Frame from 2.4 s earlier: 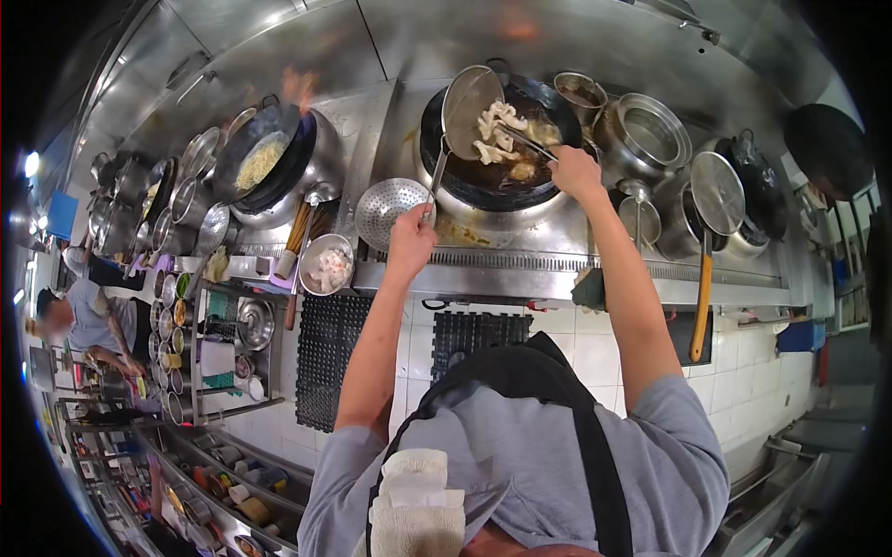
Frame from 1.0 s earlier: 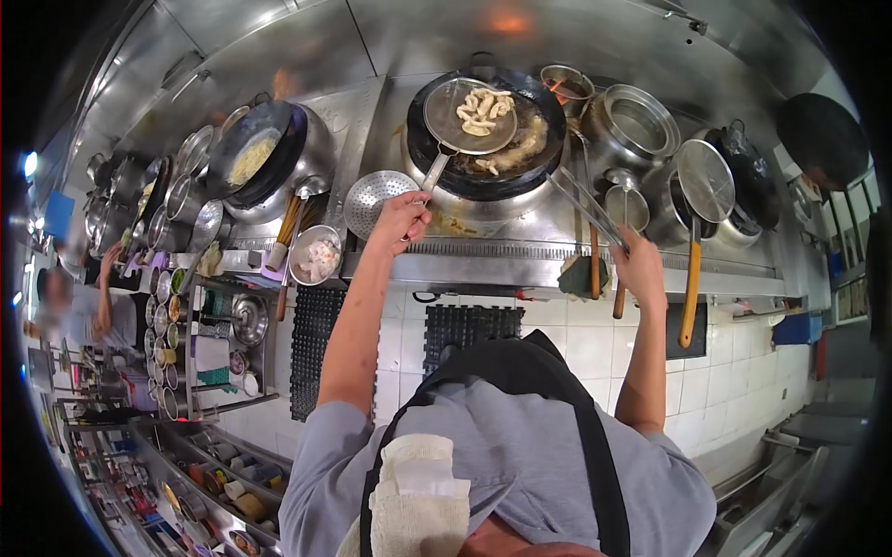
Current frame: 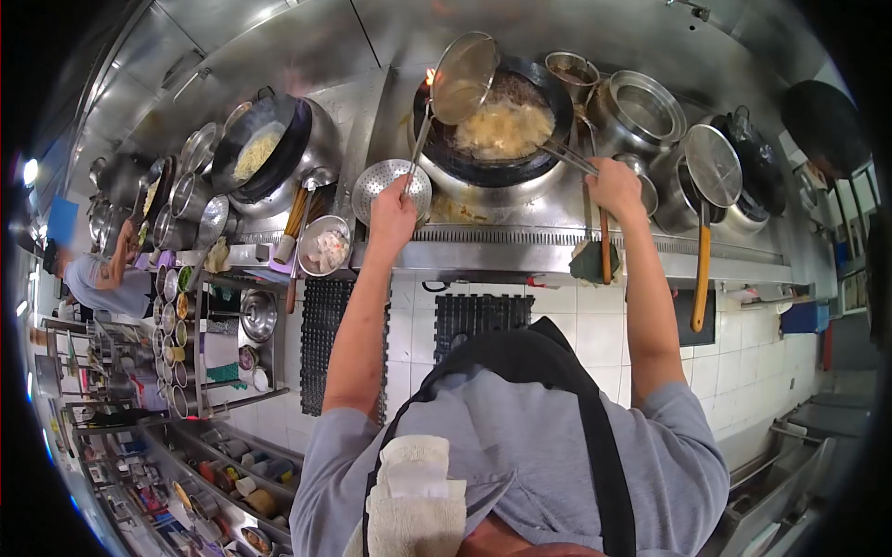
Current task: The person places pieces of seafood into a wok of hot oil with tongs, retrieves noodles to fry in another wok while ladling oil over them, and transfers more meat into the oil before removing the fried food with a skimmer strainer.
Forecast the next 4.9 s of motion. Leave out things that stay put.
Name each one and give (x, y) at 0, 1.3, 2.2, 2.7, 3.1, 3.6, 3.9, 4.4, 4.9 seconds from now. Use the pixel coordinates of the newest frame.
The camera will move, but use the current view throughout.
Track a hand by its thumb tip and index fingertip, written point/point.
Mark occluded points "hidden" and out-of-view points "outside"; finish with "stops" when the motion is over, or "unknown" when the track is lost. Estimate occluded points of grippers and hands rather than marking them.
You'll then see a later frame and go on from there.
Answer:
wire mesh skimmer with metal handle: (461, 82) (459, 91) (471, 79) (566, 64) (602, 22) (591, 40) (553, 68) (538, 82) (559, 66)
metal tongs: (569, 157) (573, 150) (642, 213) stops
left hand: (405, 199)/(409, 179) (417, 197)/(419, 179) (466, 197)/(468, 187) (571, 258)/(572, 265) (446, 388)/(445, 389) (439, 413)/(441, 412) (406, 394)/(408, 391) (391, 389)/(394, 384) (412, 398)/(416, 396)
right hand: (591, 178)/(595, 164) (600, 176)/(604, 157) (583, 228)/(582, 217) (603, 165)/(593, 160) (647, 110)/(647, 91) (646, 131)/(645, 113) (621, 152)/(618, 137) (600, 178)/(597, 161) (624, 147)/(621, 129)

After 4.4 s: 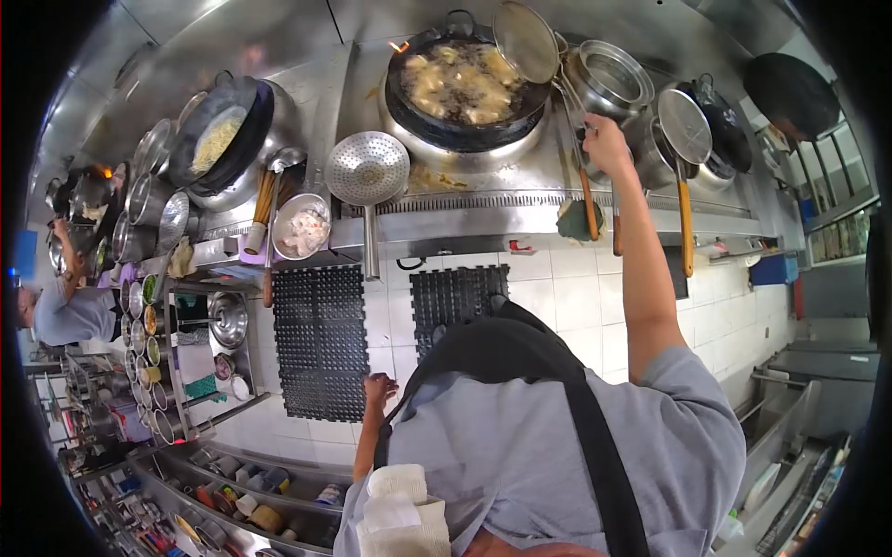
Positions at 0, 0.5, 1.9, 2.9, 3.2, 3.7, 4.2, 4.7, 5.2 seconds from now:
wire mesh skimmer with metal handle: (528, 45) (546, 31) (490, 65) (509, 40) (501, 42) (460, 46) (521, 38) (493, 83) (457, 62)
battered seafood pieces: (460, 84) (460, 84) (436, 85) (452, 82) (452, 82) (433, 71) (474, 93) (452, 91) (433, 79)
perforated steel strainer: (368, 168) (368, 168) (368, 168) (368, 168) (368, 168) (368, 168) (368, 168) (368, 168) (369, 146)
left hand: (385, 374)/(387, 368) (410, 380)/(413, 377) (405, 381)/(407, 379) (418, 379)/(420, 378) (408, 368)/(409, 364) (421, 387)/(425, 387) (406, 373)/(408, 369) (365, 293)/(370, 287) (389, 227)/(385, 226)
right hand: (592, 134)/(587, 119) (611, 106)/(606, 90) (574, 160)/(566, 141) (595, 120)/(586, 108) (550, 102)/(546, 96) (543, 124)/(535, 111) (605, 117)/(598, 102) (567, 133)/(563, 136) (525, 123)/(519, 121)

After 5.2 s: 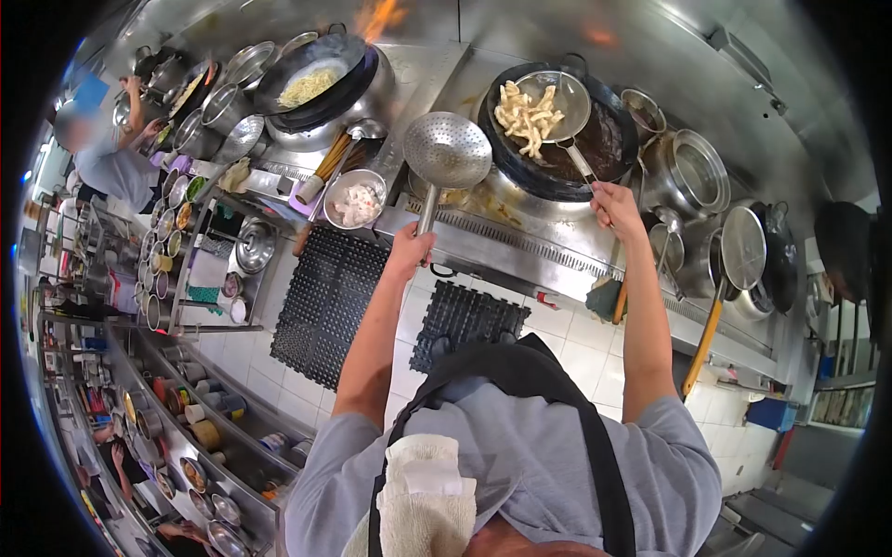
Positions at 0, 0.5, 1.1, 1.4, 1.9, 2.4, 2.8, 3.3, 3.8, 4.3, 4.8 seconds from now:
wire mesh skimmer with metal handle: (555, 109) (539, 93) (463, 115) (503, 69) (581, 93) (581, 105) (578, 119) (604, 113) (565, 93) (564, 127) (578, 132)
battered seafood pieces: (527, 116) (503, 103) (436, 158) (438, 130) (529, 87) (538, 123) (552, 131) stops
perforated steel strainer: (446, 152) (461, 150) (435, 159) (434, 130) (527, 71) (528, 72) (500, 76) (429, 163) (441, 171) stops
left hand: (434, 236)/(430, 234) (456, 232)/(452, 234) (427, 236)/(426, 237) (420, 234)/(417, 232) (503, 155)/(493, 142) (503, 158)/(491, 144) (468, 167)/(461, 146) (416, 249)/(416, 246) (392, 284)/(396, 284) (392, 403)/(391, 407) (360, 383)/(357, 374)
right hand: (595, 192)/(590, 187) (591, 204)/(585, 189) (540, 241)/(538, 217) (584, 237)/(583, 208) (615, 229)/(618, 205) (644, 246)/(646, 222) (635, 246)/(636, 224) (650, 225)/(650, 208) (621, 185)/(616, 160) (591, 270)/(597, 262) (498, 364)/(501, 362)

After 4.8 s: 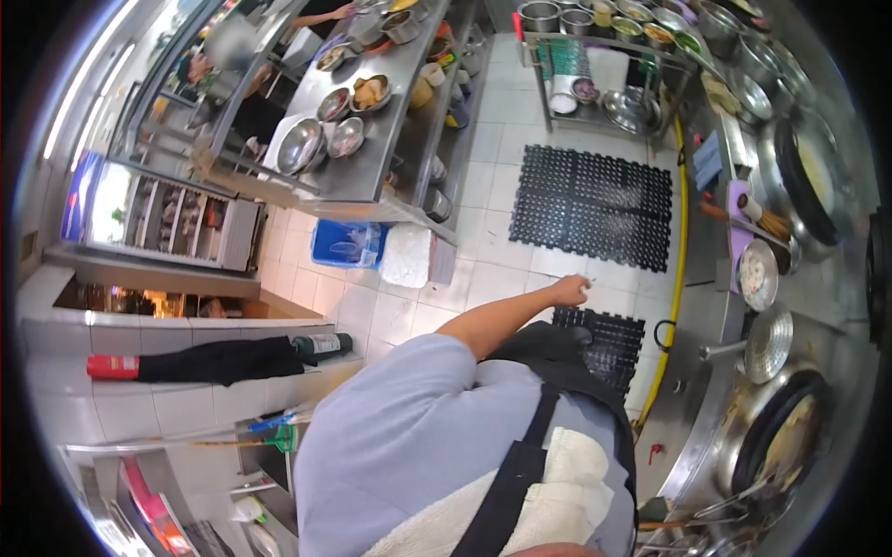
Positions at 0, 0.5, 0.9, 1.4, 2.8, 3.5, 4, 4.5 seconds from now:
wire mesh skimmer with metal handle: (780, 462) (777, 470) (775, 475) stops
steel ladle with wooden handle: (753, 230) (753, 230) (753, 230) (799, 211) (815, 159) (832, 170) (809, 119) (798, 98)
black wok: (815, 174) (815, 174) (815, 174) (815, 174) (815, 174) (805, 165) (801, 154) (804, 150)
yellow noodles: (815, 175) (815, 175) (815, 175) (815, 175) (804, 161) (810, 169) (769, 120) (757, 104)
left hand: (582, 299)/(587, 290) (451, 323)/(450, 323) (460, 214)/(462, 211) (512, 171)/(516, 171) (759, 102)/(756, 101) (778, 129)/(772, 122) (752, 99)/(744, 91) (749, 89)/(740, 86)
right hand: (605, 430)/(606, 431) (674, 277)/(668, 276) (730, 213)/(709, 208) (754, 197)/(751, 201) (805, 160)/(814, 169) (811, 152)/(816, 164) (786, 98)/(798, 112) (776, 75)/(788, 90)

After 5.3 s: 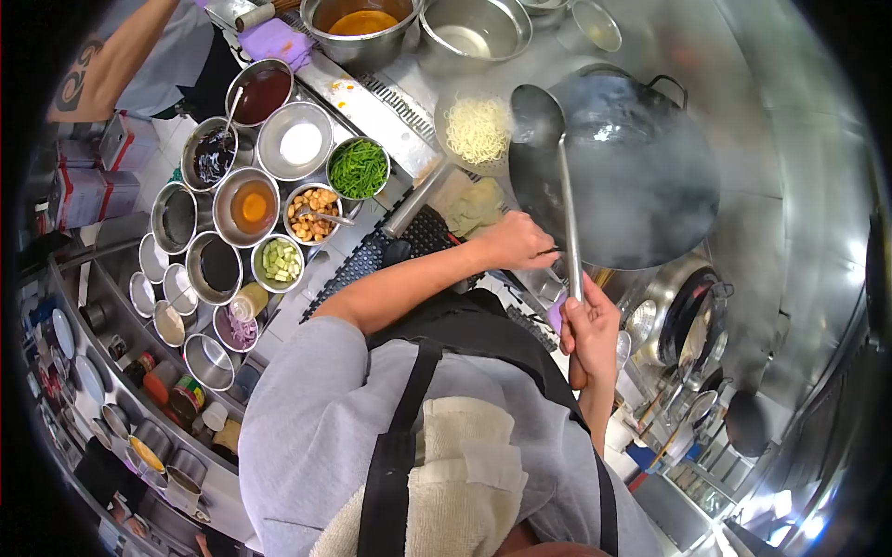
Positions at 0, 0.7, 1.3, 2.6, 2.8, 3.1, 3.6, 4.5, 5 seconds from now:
perforated steel strainer: (475, 130) (475, 130) (483, 127) (569, 135) (513, 135) (482, 128) stops
steel ladle with wooden handle: (569, 223) (653, 226) (550, 24) (634, 309) (609, 310) (601, 307) stops
black wok: (613, 170) (631, 150) (623, 152) stops
yellow noodles: (477, 130) (477, 130) (480, 130) (578, 133) (502, 137) (479, 128) stops
left hand: (554, 256)/(532, 249) (625, 241)/(629, 234) (431, 216)/(430, 206) (526, 279)/(527, 243) (474, 258)/(474, 232) (432, 213)/(431, 191) (508, 334)/(529, 317) (496, 404)/(489, 400) (567, 418)/(564, 408)
right hand: (570, 299)/(574, 273) (641, 295)/(640, 277) (562, 33)/(558, 38) (595, 358)/(610, 346) (574, 352)/(588, 343) (570, 351)/(589, 341) (484, 453)/(482, 452) (620, 449)/(624, 445) (667, 407)/(682, 403)

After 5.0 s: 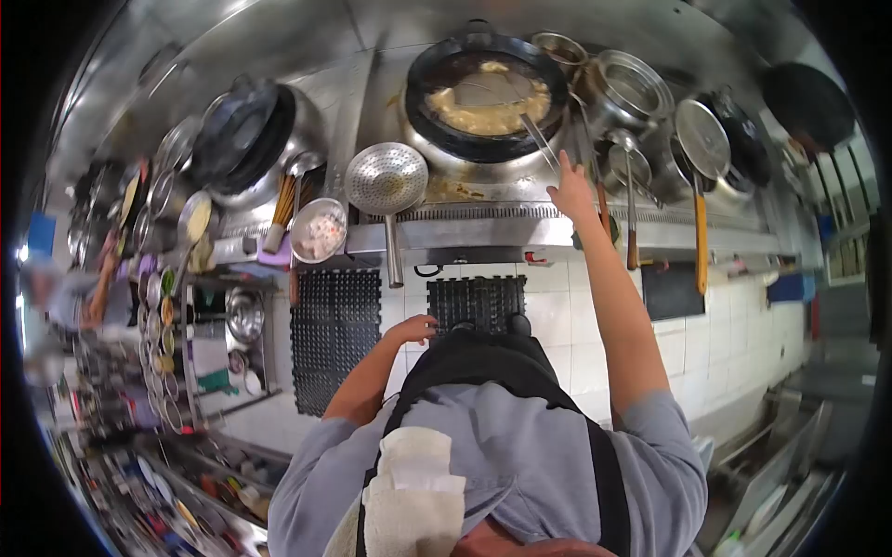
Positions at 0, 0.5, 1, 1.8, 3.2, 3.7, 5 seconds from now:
wire mesh skimmer with metal handle: (493, 95) (512, 74) (469, 66) (520, 43) (467, 96) (491, 106) (491, 106)
small steel bowl of raw meat: hidden hidden hidden hidden outside outside (431, 277)
left hand: (433, 333)/(437, 325) (447, 379)/(440, 371) (448, 375)/(446, 368) (402, 363)/(402, 355) (441, 427)/(438, 419) (336, 531)/(337, 528) (421, 316)/(415, 304)
right hand: (554, 185)/(565, 153) (612, 179)/(599, 158) (557, 149)/(547, 135) (591, 135)/(589, 113) (564, 158)/(550, 140) (538, 268)/(534, 252) (647, 193)/(646, 192)

